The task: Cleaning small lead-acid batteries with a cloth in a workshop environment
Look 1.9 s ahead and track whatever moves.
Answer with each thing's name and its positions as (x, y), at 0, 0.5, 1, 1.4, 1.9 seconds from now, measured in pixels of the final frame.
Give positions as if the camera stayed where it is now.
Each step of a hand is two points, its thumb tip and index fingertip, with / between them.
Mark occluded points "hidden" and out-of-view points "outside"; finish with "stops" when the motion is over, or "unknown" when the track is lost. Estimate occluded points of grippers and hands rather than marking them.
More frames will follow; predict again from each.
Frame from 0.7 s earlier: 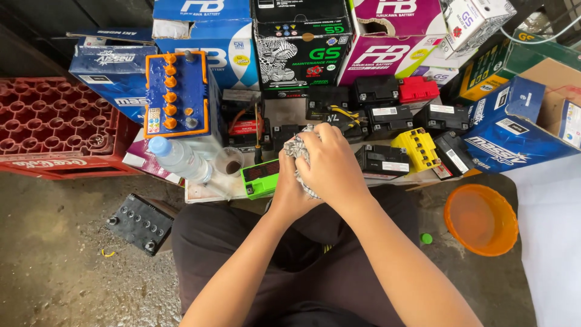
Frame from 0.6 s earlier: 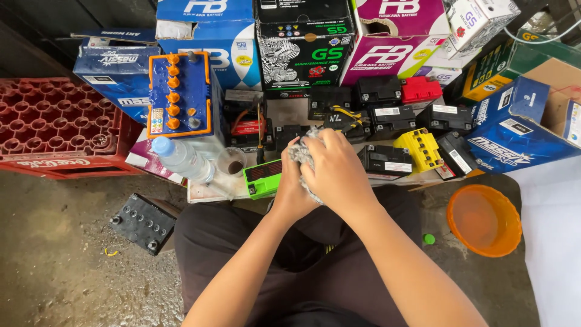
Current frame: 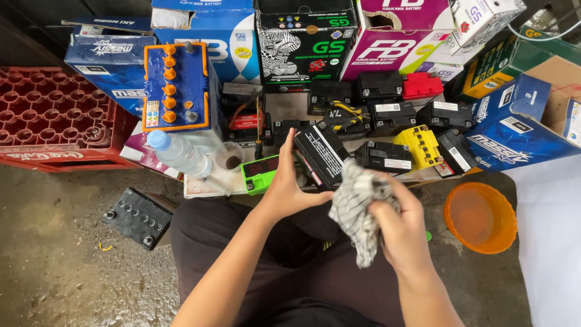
checkered cleaning cloth: (360, 207) (287, 177) (267, 177) (261, 176) (249, 170)
small black battery with red, white and blue label: (321, 156) (320, 151) (318, 150) (319, 141) (295, 76)
left hand: (330, 196)/(291, 130) (302, 194)/(281, 149) (264, 194)/(254, 165) (263, 187)/(251, 168) (251, 184)/(236, 157)
right hand: (374, 209)/(361, 175) (304, 181)/(288, 155) (313, 178)/(336, 120) (310, 146)/(335, 112) (294, 91)/(306, 48)

